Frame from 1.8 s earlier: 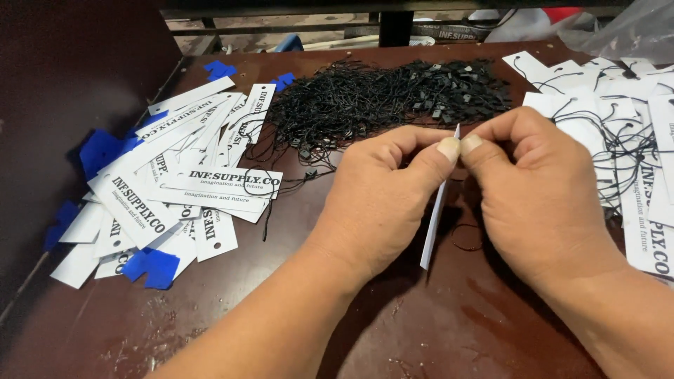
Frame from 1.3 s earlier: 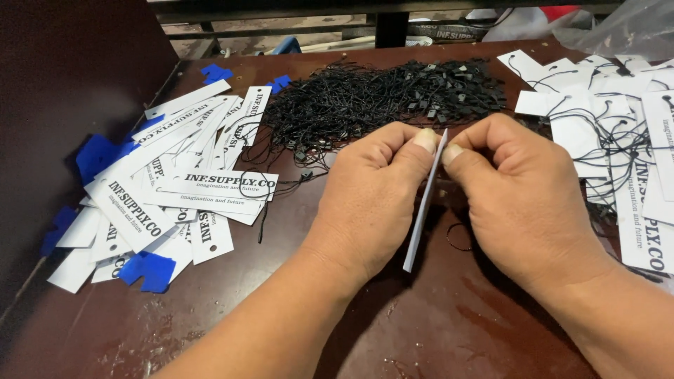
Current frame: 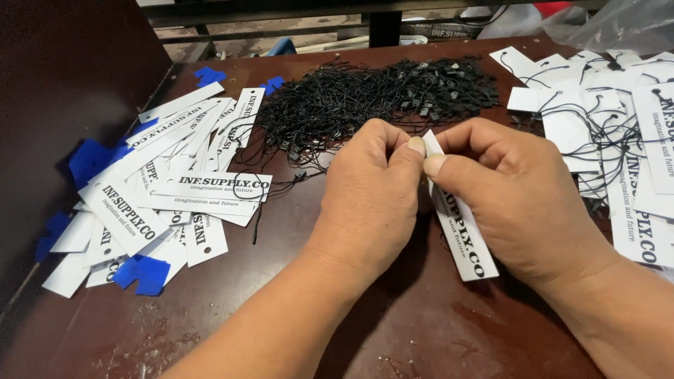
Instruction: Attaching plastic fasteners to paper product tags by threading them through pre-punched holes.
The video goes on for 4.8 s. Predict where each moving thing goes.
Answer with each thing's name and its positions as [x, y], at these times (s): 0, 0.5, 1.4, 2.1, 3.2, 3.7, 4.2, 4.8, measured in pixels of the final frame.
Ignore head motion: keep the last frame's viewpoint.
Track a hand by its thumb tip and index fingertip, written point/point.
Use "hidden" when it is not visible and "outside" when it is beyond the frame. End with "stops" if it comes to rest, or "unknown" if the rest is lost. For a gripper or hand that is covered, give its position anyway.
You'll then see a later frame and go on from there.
white printed paper tag: [460, 211] [451, 204] [458, 181] [478, 170] outside outside stops
black string fastener: [423, 156] [425, 148] [401, 128] [420, 127] outside hidden hidden hidden
black string fastener: hidden hidden hidden hidden hidden [412, 165] [393, 167] [400, 175]
left hand: [412, 144]/[410, 165] [412, 142]/[411, 163] [357, 136]/[346, 137] [323, 115]/[322, 127] [378, 133]/[364, 131] [358, 155]/[369, 152] [372, 173]/[372, 172] [372, 172]/[374, 169]
right hand: [429, 163]/[420, 164] [433, 157]/[417, 161] [455, 145]/[441, 142] [479, 134]/[474, 134] outside [498, 138]/[482, 121] [415, 184]/[416, 185] [419, 169]/[429, 184]

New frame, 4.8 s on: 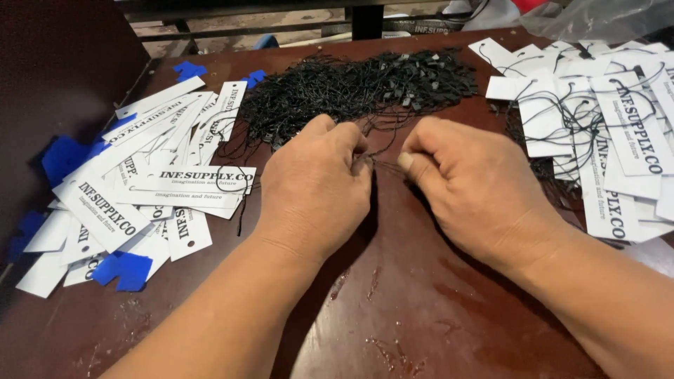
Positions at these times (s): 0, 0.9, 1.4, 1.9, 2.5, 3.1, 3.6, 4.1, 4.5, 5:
black string fastener: [385, 163] [385, 164] [397, 156] [400, 155] [402, 131] [407, 118] [418, 111] [404, 112] [397, 135] [407, 152]
left hand: [358, 161]/[360, 158] [360, 158]/[360, 157] [382, 169]/[395, 103] [388, 174]/[402, 155] [362, 141]/[364, 144] [327, 127]/[330, 139] [317, 123]/[325, 127] [319, 125]/[327, 131] [352, 133]/[363, 112] [386, 153]/[396, 150]
right hand: [403, 156]/[413, 172] [403, 155]/[410, 169] [423, 145]/[414, 146] [419, 152]/[408, 149] [444, 136]/[437, 127] [484, 118]/[481, 110] [515, 108]/[514, 97] [492, 121]/[479, 113] [439, 152]/[426, 112] [427, 155]/[426, 173]

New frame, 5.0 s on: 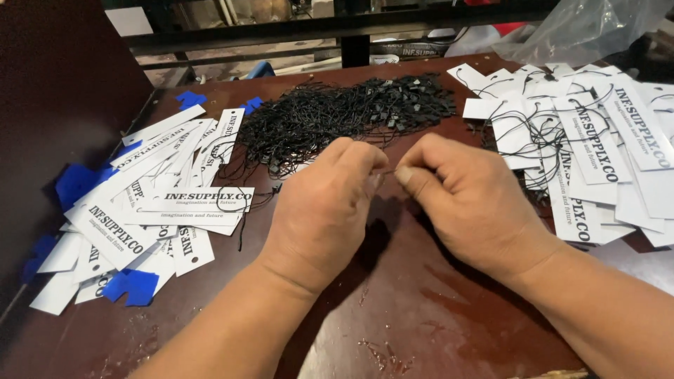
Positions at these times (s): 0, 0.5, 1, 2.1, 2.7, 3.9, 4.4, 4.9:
black string fastener: [388, 172] [390, 180] [387, 168] [396, 185] [393, 198] [384, 180] [379, 159] [380, 172]
left hand: [369, 173]/[377, 170] [392, 190]/[382, 183] [365, 169]/[359, 175] [376, 169]/[370, 170] [386, 181]/[374, 188] [371, 174]/[365, 181] [344, 156]/[340, 173] [367, 173]/[362, 180]
right hand: [406, 173]/[406, 189] [402, 169]/[402, 187] [408, 167]/[410, 188] [403, 170]/[406, 185] [393, 179]/[399, 188] [395, 184]/[397, 191] [419, 162]/[419, 153] [398, 181]/[385, 168]

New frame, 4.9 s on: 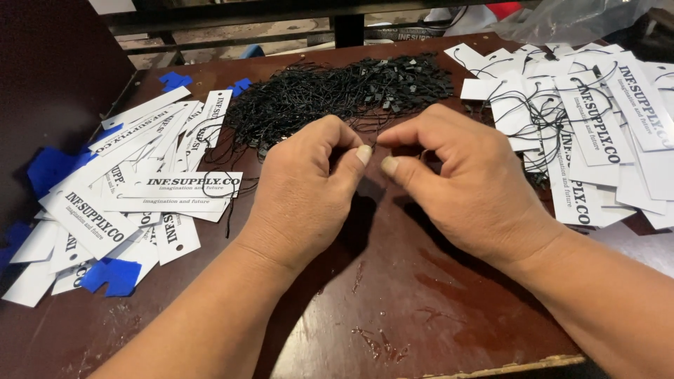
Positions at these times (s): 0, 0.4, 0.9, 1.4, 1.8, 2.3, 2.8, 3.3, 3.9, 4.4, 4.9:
white printed paper tag: [182, 185] [182, 185] [182, 185] [182, 185] [182, 185] [181, 187] [137, 152] [115, 129] [61, 88] [92, 112] [220, 126]
white printed paper tag: [171, 206] [171, 206] [171, 206] [171, 206] [171, 206] [171, 206] [135, 178] [122, 169] [142, 177] stops
black string fastener: [375, 151] [379, 154] [379, 159] [378, 166] [375, 160] [395, 160] [394, 153] [394, 155] stops
left hand: [361, 152]/[356, 160] [362, 150]/[357, 163] [370, 155]/[366, 167] [373, 159]/[370, 180] [363, 146]/[360, 164] [158, 180]/[128, 167] [86, 142]/[81, 162] [42, 113]/[49, 144] outside/[4, 86] [27, 95]/[26, 74] [160, 68]/[161, 88]
right hand: [395, 160]/[380, 146] [398, 154]/[394, 149] [383, 165]/[379, 154] [384, 170]/[387, 171] [387, 161]/[395, 172] [406, 146]/[412, 170] [407, 147]/[413, 171] [406, 149]/[412, 174] [402, 154]/[407, 177] stops

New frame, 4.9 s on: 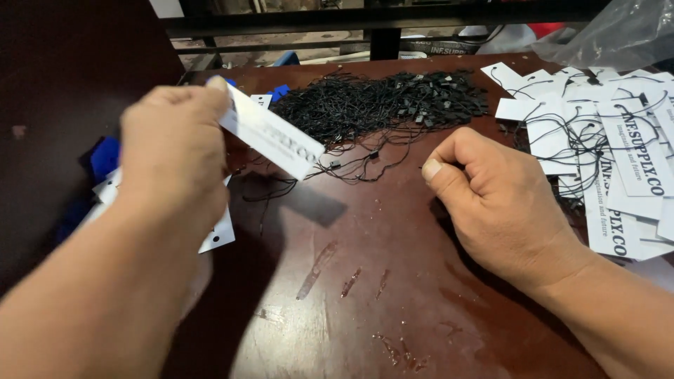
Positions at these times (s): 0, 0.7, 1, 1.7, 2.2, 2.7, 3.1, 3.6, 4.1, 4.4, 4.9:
white printed paper tag: [270, 132] [412, 187] [425, 171] [422, 165] [418, 199] [423, 199] [446, 206] [482, 205] [469, 181] [471, 176] [466, 170]
black string fastener: [422, 168] [418, 174] [434, 156] [436, 157] [441, 156] [440, 153] [439, 158] [445, 153] [440, 131] [403, 123] [424, 134]
left hand: [219, 74]/[217, 92] [373, 136]/[357, 127] [391, 133]/[381, 119] [404, 109]/[394, 107] [435, 144]/[438, 148] [430, 144]/[445, 157] [433, 157]/[437, 156] [433, 151]/[430, 166] [375, 127]/[386, 127] [321, 123]/[322, 115] [365, 164]/[371, 164]
right hand: [435, 166]/[439, 188] [419, 171]/[422, 185] [436, 157]/[436, 170] [438, 154]/[439, 171] [446, 151]/[443, 169] [446, 153]/[446, 169] [444, 155]/[444, 175] [459, 139]/[451, 186] [472, 140]/[476, 154] [475, 137]/[475, 156] [466, 150]/[463, 141]

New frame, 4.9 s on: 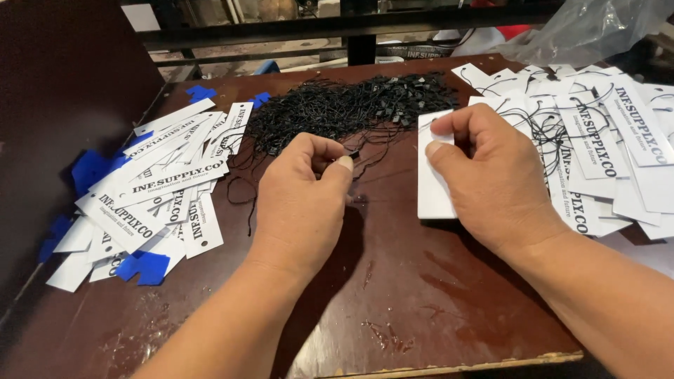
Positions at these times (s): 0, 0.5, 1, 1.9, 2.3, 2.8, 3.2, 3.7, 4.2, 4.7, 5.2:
white printed paper tag: [436, 165] [469, 137] [568, 111] [569, 138] stops
black string fastener: [395, 134] [454, 100] [530, 95] [521, 120] [521, 120] [521, 120] [521, 120] [521, 120] hidden hidden hidden
black string fastener: hidden [342, 158] [347, 160] [353, 166] [354, 158] [346, 159] [345, 158] [356, 161] [400, 142] [396, 132] [380, 138]
left hand: [343, 165]/[349, 165] [324, 161]/[328, 157] [334, 161]/[338, 156] [338, 167]/[347, 165] [338, 167]/[349, 167] [347, 179]/[352, 133] [354, 176]/[347, 137] [356, 174]/[364, 174] [344, 170]/[350, 178] [317, 165]/[329, 159] [294, 165]/[307, 164]
right hand: [437, 147]/[434, 139] [479, 134]/[476, 105] [584, 93]/[600, 40] [368, 157]/[368, 163] [368, 150]/[371, 157] [356, 155]/[363, 158] [366, 152]/[361, 153] [369, 154]/[364, 153] [462, 107]/[457, 114] [488, 106]/[480, 101] [477, 114]/[464, 109]

